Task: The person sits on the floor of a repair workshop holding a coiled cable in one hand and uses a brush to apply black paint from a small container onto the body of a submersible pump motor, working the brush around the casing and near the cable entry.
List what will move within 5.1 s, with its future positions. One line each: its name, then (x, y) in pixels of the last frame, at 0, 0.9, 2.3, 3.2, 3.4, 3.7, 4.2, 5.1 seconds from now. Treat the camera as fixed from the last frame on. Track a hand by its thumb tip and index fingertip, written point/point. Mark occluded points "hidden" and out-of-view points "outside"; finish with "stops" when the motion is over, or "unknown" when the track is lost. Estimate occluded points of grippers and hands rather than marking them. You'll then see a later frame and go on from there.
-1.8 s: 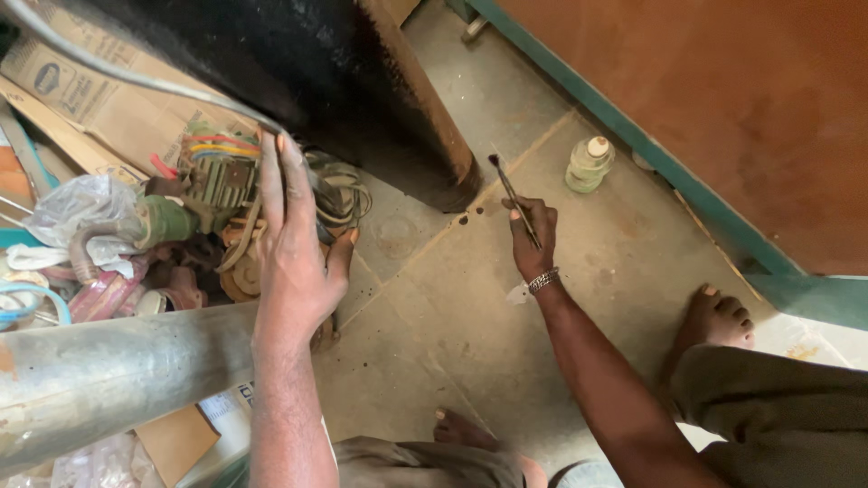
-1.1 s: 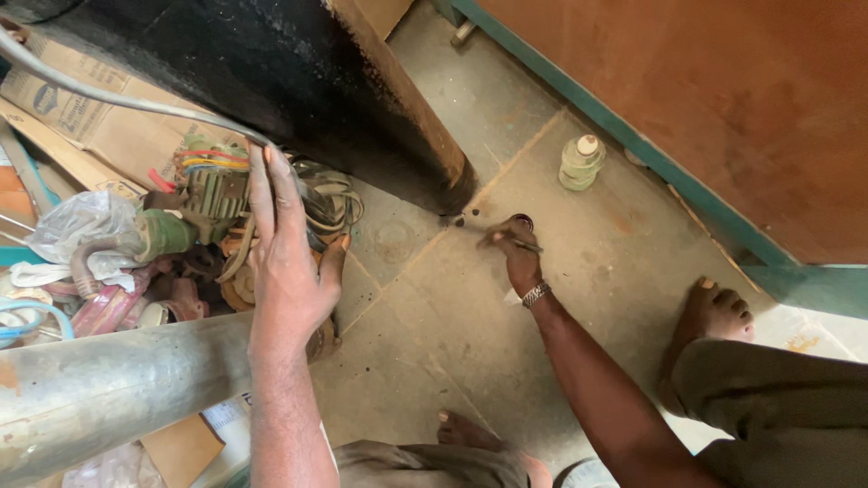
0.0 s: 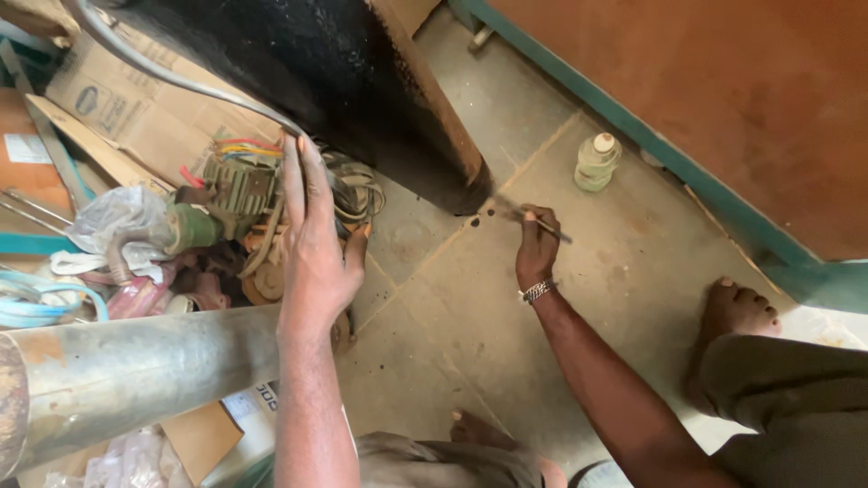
thin paintbrush: (529, 218) (528, 217) (518, 223) (499, 221) (501, 228) (492, 234) (505, 216) (560, 217)
right hand: (529, 209)/(524, 207) (531, 210)/(525, 208) (522, 218)/(511, 218) (498, 213)/(496, 205) (490, 216)/(489, 207) (482, 224)/(479, 213) (495, 211)/(494, 203) (545, 206)/(554, 212)

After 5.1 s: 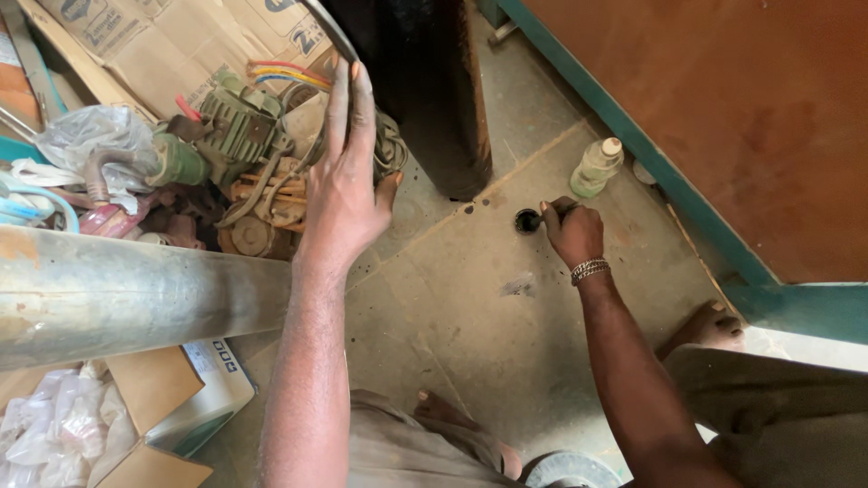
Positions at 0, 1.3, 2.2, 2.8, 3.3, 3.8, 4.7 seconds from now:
thin paintbrush: (553, 214) (557, 213) (577, 154) (547, 114) (554, 140) (563, 110) (571, 96)
right hand: (541, 202)/(548, 209) (549, 201)/(555, 206) (608, 152)/(594, 148) (531, 102)/(525, 100) (528, 124)/(524, 119) (541, 90)/(537, 80) (545, 87)/(539, 76)

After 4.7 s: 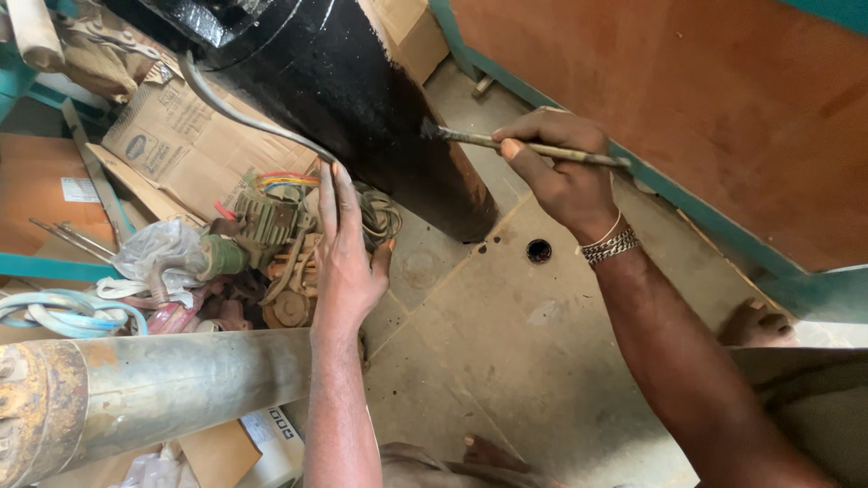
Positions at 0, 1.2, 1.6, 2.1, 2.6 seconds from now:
thin paintbrush: (526, 146) (529, 172) (527, 172) (548, 180) (544, 221)
right hand: (501, 144)/(495, 136) (518, 178)/(513, 169) (526, 178)/(521, 169) (527, 183)/(522, 177) (542, 219)/(541, 219)

